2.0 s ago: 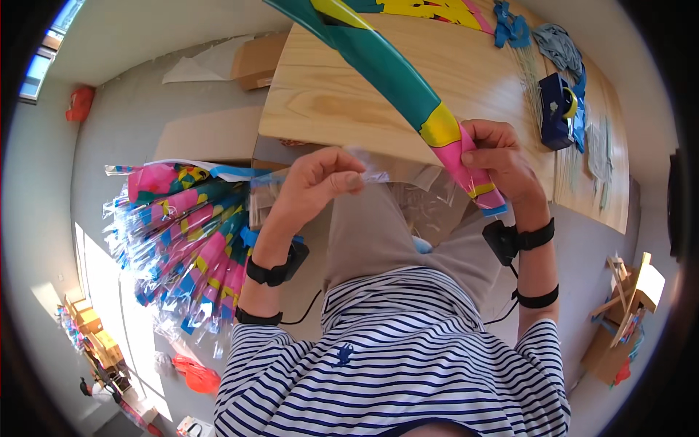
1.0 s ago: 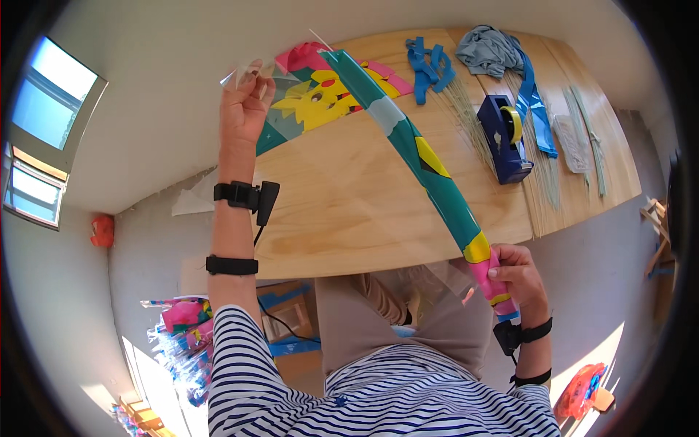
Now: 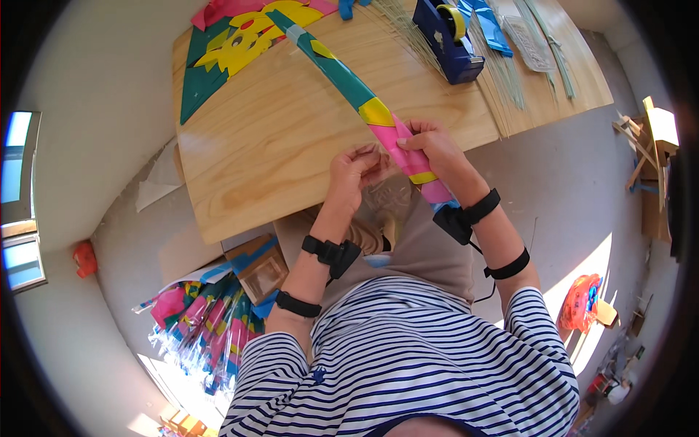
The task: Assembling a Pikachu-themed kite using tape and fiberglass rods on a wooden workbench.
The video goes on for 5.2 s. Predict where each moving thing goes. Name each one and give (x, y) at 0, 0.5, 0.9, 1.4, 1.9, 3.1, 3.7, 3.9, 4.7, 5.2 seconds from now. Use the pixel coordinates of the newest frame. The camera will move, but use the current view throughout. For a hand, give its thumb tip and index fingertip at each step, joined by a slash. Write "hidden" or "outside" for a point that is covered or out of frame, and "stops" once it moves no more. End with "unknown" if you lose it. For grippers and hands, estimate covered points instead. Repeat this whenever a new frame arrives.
rolled teal, yellow and pink kite: (352, 87) (474, 214) (466, 240) (456, 235) (449, 232) (442, 222) (445, 229) (440, 226) (393, 162) (385, 174)
clear plastic sleeve: (384, 175) (391, 161) (387, 158) (376, 162) (377, 153) (377, 142) (374, 130) (352, 117) (364, 134) (358, 151)
left hand: (377, 153)/(376, 145) (372, 149)/(374, 144) (370, 142)/(371, 145) (367, 143)/(370, 147) (364, 145)/(372, 149) (366, 150)/(374, 151) (376, 172)/(375, 142) (375, 172)/(376, 143) (409, 208)/(418, 193) (400, 181)/(399, 169)
right hand: (402, 142)/(396, 135) (521, 284)/(520, 277) (520, 304)/(521, 297) (512, 294)/(509, 288) (504, 290)/(503, 285) (497, 279)/(497, 274) (495, 288)/(491, 280) (490, 286)/(486, 278) (435, 206)/(438, 181) (427, 218)/(432, 190)

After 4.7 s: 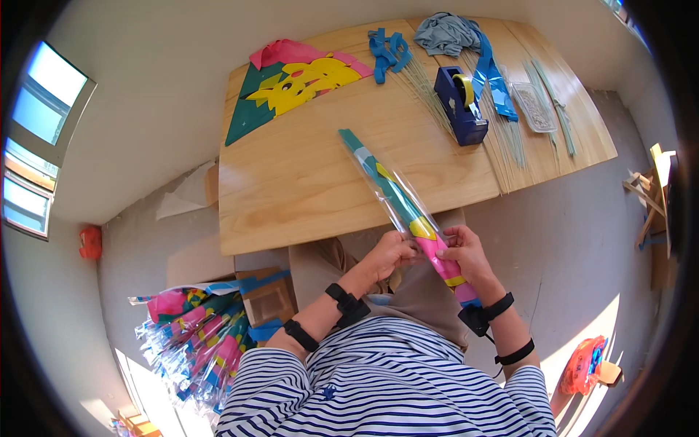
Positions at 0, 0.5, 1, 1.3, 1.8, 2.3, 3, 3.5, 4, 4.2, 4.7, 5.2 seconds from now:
rolled teal, yellow and pink kite: (406, 211) (396, 221) (385, 219) (397, 223) (413, 229) (394, 194) (373, 175) (373, 177) (349, 154) (327, 119) (313, 131) (316, 136)
clear plastic sleeve: (384, 184) (376, 198) (371, 200) (389, 208) (407, 216) (395, 193) (378, 181) (378, 182) (354, 158) (331, 124) (318, 138) (320, 145)
left hand: (415, 253)/(425, 241) (410, 227)/(411, 219) (400, 220)/(402, 212) (413, 225)/(415, 215) (430, 232)/(430, 223) (443, 234)/(443, 225) (435, 230)/(439, 223) (434, 229)/(437, 222) (419, 202)/(418, 195) (388, 169)/(392, 164) (343, 185)/(340, 171) (351, 200)/(354, 188)
right hand: (439, 253)/(444, 232) (431, 264)/(438, 239) (474, 306)/(472, 305) (485, 328)/(479, 327) (501, 339)/(495, 339) (487, 293)/(483, 293) (470, 266)/(467, 266) (473, 263)/(471, 265) (451, 236)/(451, 240) (419, 213)/(418, 217) (368, 210)/(368, 214) (365, 222)/(361, 220)

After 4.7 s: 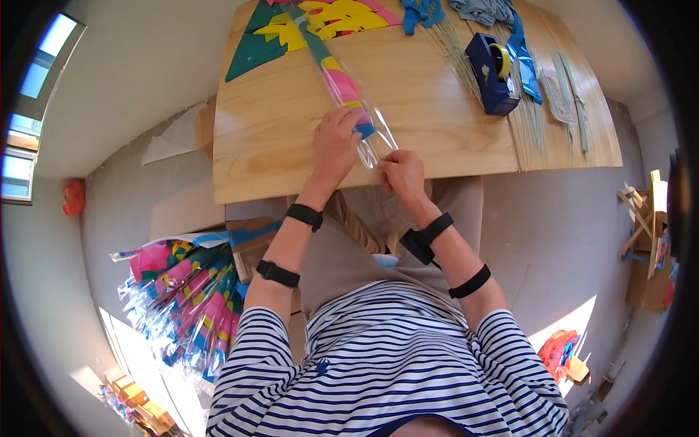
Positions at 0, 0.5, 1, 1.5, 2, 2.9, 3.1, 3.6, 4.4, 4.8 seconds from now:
thin clear adhesive backing strip: hidden hidden hidden (405, 222) (397, 209) (402, 201) (400, 206) (394, 203) (400, 198) (397, 197)
left hand: (360, 133)/(358, 118) (364, 151)/(370, 137) (366, 152)/(370, 140) (365, 150)/(368, 137) (393, 208)/(392, 203) (387, 205)/(387, 200) (392, 202)/(391, 198) (378, 199)/(377, 195) (392, 201)/(393, 194) (389, 197)/(387, 193)
right hand: (382, 163)/(381, 167) (379, 176)/(376, 174) (380, 189)/(378, 186) (416, 227)/(412, 227) (407, 208)/(400, 208) (424, 205)/(421, 202) (411, 210)/(411, 205) (414, 205)/(409, 196) (408, 198)/(402, 188) (410, 198)/(403, 185)

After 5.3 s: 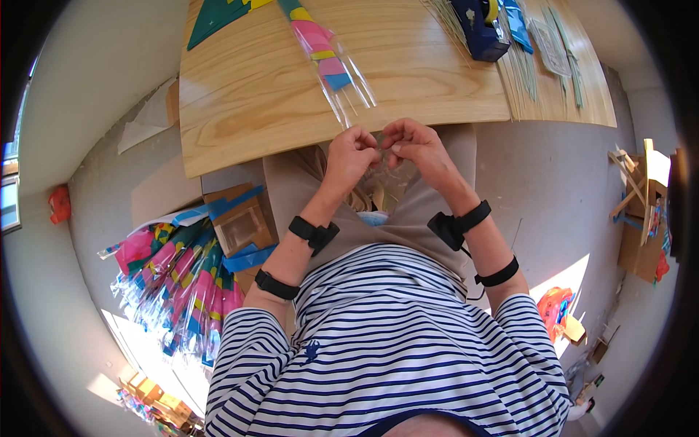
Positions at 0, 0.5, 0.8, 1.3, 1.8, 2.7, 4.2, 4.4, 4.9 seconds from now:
thin clear adhesive backing strip: (381, 149) (379, 132) hidden hidden hidden hidden hidden hidden hidden
left hand: (378, 152)/(374, 147) (354, 144)/(345, 131) (349, 140)/(347, 118) (336, 138)/(337, 133) (331, 138)/(328, 129) (362, 171)/(362, 132) (359, 163)/(356, 125) (359, 159)/(358, 122) (360, 156)/(358, 121)
right hand: (398, 148)/(387, 133) (409, 139)/(400, 115) (385, 123)/(363, 100) (386, 131)/(369, 113) (370, 116)/(372, 112) (371, 115)/(373, 111) (374, 110)/(377, 109) (374, 109)/(378, 108) (375, 138)/(367, 112)

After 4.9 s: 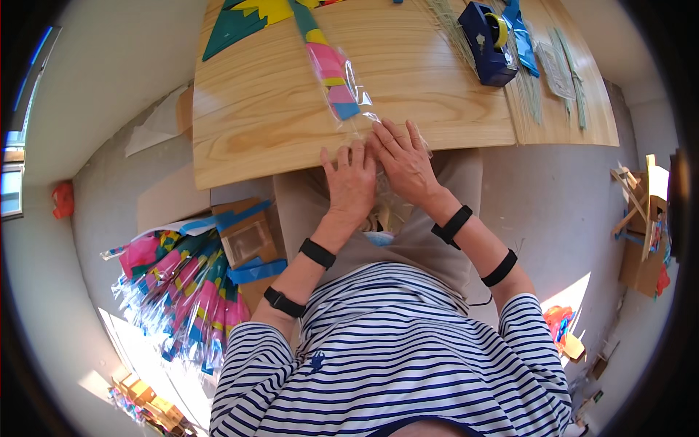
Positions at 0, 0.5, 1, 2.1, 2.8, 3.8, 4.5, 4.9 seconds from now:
rolled teal, yellow and pink kite: (321, 51) (323, 52) (321, 50) (343, 144) (127, 313) (155, 261) stops
clear plastic sleeve: (325, 60) (327, 61) (326, 59) (350, 149) (127, 313) (152, 263) (159, 264) (159, 264)
thin clear adhesive backing strip: hidden hidden hidden hidden hidden (367, 239) (313, 195) (314, 184)
left hand: (368, 178)/(369, 144) (345, 186)/(344, 154) (348, 169)/(357, 150) (297, 115)/(300, 111) (117, 313)/(116, 315) (130, 278)/(133, 290) (179, 242)/(177, 242) (300, 184)/(301, 179)
right hand: (384, 161)/(377, 135) (382, 174)/(376, 138) (390, 170)/(387, 137) (458, 247)/(447, 237) (390, 211)/(383, 203) (367, 216)/(368, 208) (317, 252)/(302, 238) (334, 242)/(332, 228)

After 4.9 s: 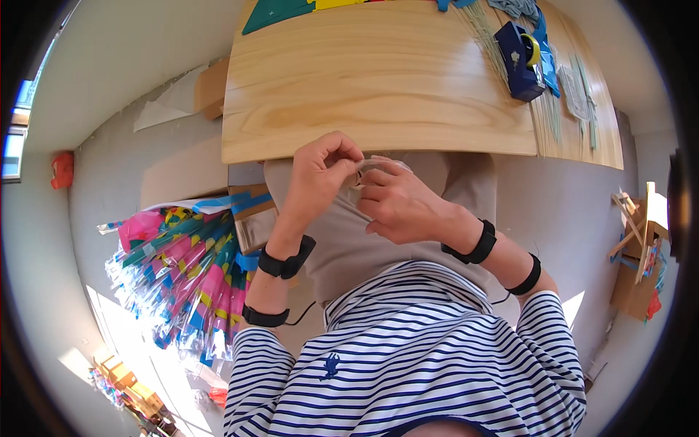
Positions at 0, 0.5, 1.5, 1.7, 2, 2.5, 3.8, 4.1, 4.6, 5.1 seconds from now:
thin clear adhesive backing strip: (365, 166) (395, 170) hidden hidden hidden hidden hidden hidden hidden hidden
flat Pikachu kite sail: (295, 7) (295, 7) (295, 7) (295, 7) (295, 7) outside outside outside outside (352, 4)
left hand: (352, 163)/(355, 158) (378, 162)/(381, 157) (320, 99)/(315, 85) (285, 55)/(278, 40) (262, 29)/(250, 21) (257, 37)/(244, 36) (251, 24)/(246, 27) (245, 19)/(241, 19) (252, 2)/(250, 4) (359, 106)/(355, 101)
right hand: (375, 228)/(375, 213) (423, 178)/(420, 168) (428, 182)/(432, 182) (430, 177)/(432, 176) (438, 189)/(439, 189) (435, 194)/(437, 192) (429, 196)/(429, 191) (426, 200)/(427, 196) (425, 199)/(427, 195) (417, 128)/(410, 141)

